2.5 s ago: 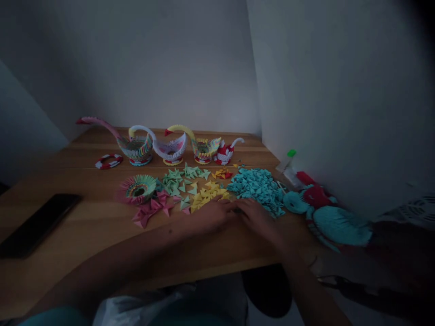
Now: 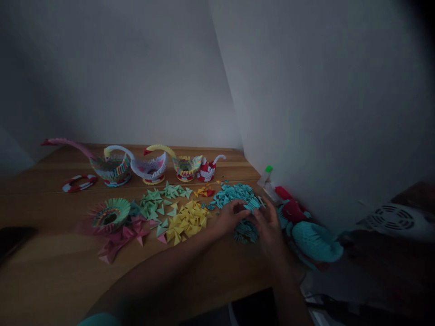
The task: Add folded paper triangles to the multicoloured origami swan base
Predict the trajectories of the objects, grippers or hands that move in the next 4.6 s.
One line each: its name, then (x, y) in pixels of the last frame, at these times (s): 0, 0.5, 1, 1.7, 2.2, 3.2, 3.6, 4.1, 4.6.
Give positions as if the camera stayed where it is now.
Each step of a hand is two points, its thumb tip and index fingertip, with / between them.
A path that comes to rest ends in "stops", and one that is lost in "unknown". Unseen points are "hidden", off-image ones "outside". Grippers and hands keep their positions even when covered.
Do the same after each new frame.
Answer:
pile of teal paper triangles: (238, 204) (238, 204) (238, 204) (238, 204) (243, 211) (246, 210) (249, 209) (241, 199) (235, 189)
small cluster of joined teal triangles: (252, 205) (248, 217) (250, 216) (249, 212) hidden hidden hidden hidden hidden
left hand: (249, 211)/(247, 206) (249, 207)/(245, 206) (252, 210)/(245, 207) (245, 217)/(249, 208) (235, 201)/(237, 188) (238, 198)/(236, 192) (239, 199)/(239, 191) (251, 234)/(259, 236) (243, 215)/(250, 213)
right hand: (256, 209)/(260, 199) (253, 215)/(251, 208) (252, 214)/(254, 214) (254, 208)/(254, 207) (257, 203)/(255, 200) (259, 203)/(254, 200) unknown

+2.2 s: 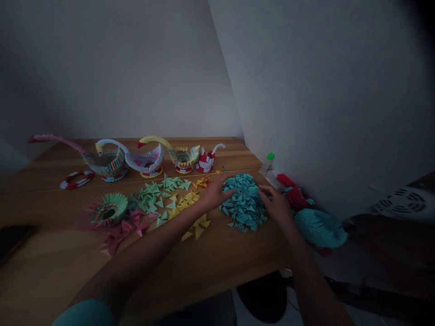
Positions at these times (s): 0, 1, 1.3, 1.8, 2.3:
pile of teal paper triangles: (243, 201) (247, 199) (250, 198) (242, 189) (235, 178)
left hand: (235, 191)/(237, 178) (239, 188)/(237, 182) (239, 189)/(240, 181) (252, 223)/(261, 225) (244, 204)/(251, 203)

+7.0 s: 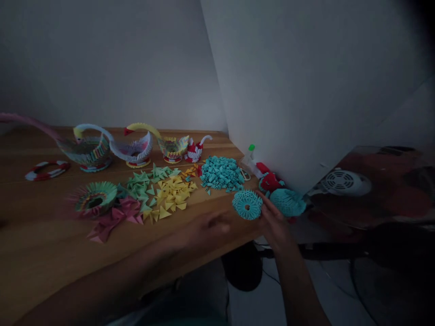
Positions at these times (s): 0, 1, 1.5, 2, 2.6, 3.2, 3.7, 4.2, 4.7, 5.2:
small teal origami ring: (247, 205) (250, 212) (250, 214) (257, 187) stops
red and teal origami piece: (270, 183) (270, 183) (270, 183) (270, 183) (270, 183) (268, 181) (279, 173) (271, 210) (271, 222) (268, 217)
left hand: (229, 234)/(234, 219) (248, 221)/(250, 193) (251, 220)/(255, 196) (255, 191)/(256, 186) (251, 195)/(256, 191) (247, 212)/(250, 214) (253, 201)/(259, 185) (271, 202)/(265, 194) (263, 199)/(277, 212) (255, 196)/(275, 215)
right hand: (262, 203)/(255, 191) (251, 221)/(266, 197) (254, 222)/(268, 202) (301, 223)/(309, 213) (275, 177)/(274, 168) (266, 180)/(266, 167) (282, 169)/(294, 156) (309, 201)/(298, 195) (285, 217)/(283, 199) (304, 210)/(297, 196)

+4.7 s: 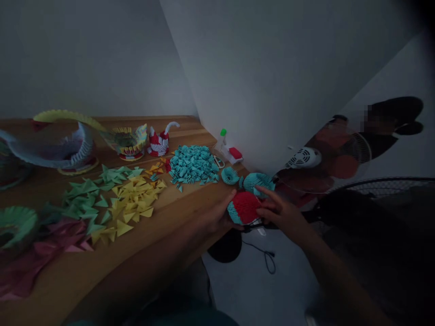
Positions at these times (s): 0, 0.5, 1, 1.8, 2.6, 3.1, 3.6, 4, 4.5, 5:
red and teal origami piece: (245, 208) (242, 204) (244, 210) (219, 198) (218, 195) stops
left hand: (236, 190)/(249, 199) (228, 188)/(248, 204) (231, 187)/(246, 198) (220, 199)/(221, 189) (222, 204)/(221, 194) (215, 198)/(217, 188) (220, 208)/(216, 177) (220, 204)/(219, 181) (220, 203)/(220, 182) (220, 206)/(216, 178)
right hand: (257, 207)/(254, 186) (273, 199)/(266, 183) (256, 214)/(252, 204) (224, 203)/(220, 189) (222, 193)/(222, 195) (221, 195)/(214, 188) (222, 199)/(219, 189) (218, 198)/(216, 185) (218, 197)/(213, 184) (225, 198)/(220, 193)

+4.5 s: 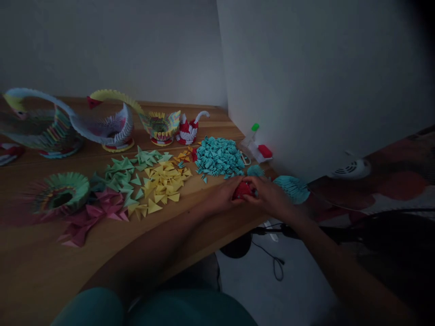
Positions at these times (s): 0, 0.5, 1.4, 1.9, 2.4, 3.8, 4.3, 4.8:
left hand: (248, 201)/(251, 180) (247, 204)/(246, 175) (247, 198)/(246, 177) (245, 197)/(245, 180) (246, 197)/(244, 183) (244, 192)/(245, 189) (242, 191)/(243, 186) (247, 204)/(247, 181)
right hand: (246, 194)/(242, 181) (255, 198)/(249, 191) (248, 193)/(245, 173) (250, 194)/(245, 173) (248, 192)/(245, 174) (249, 190)/(242, 187) (251, 195)/(242, 177) (249, 200)/(241, 179)

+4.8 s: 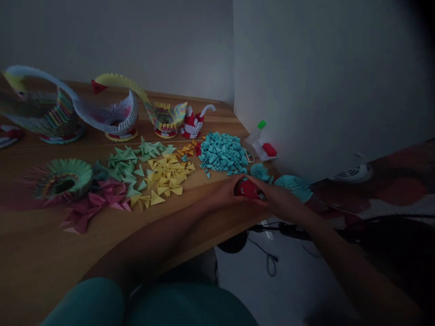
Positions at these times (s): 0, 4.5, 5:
red and teal origami piece: (248, 188) (278, 166) (278, 166)
right hand: (252, 197)/(245, 175) (318, 201)/(328, 194) unknown

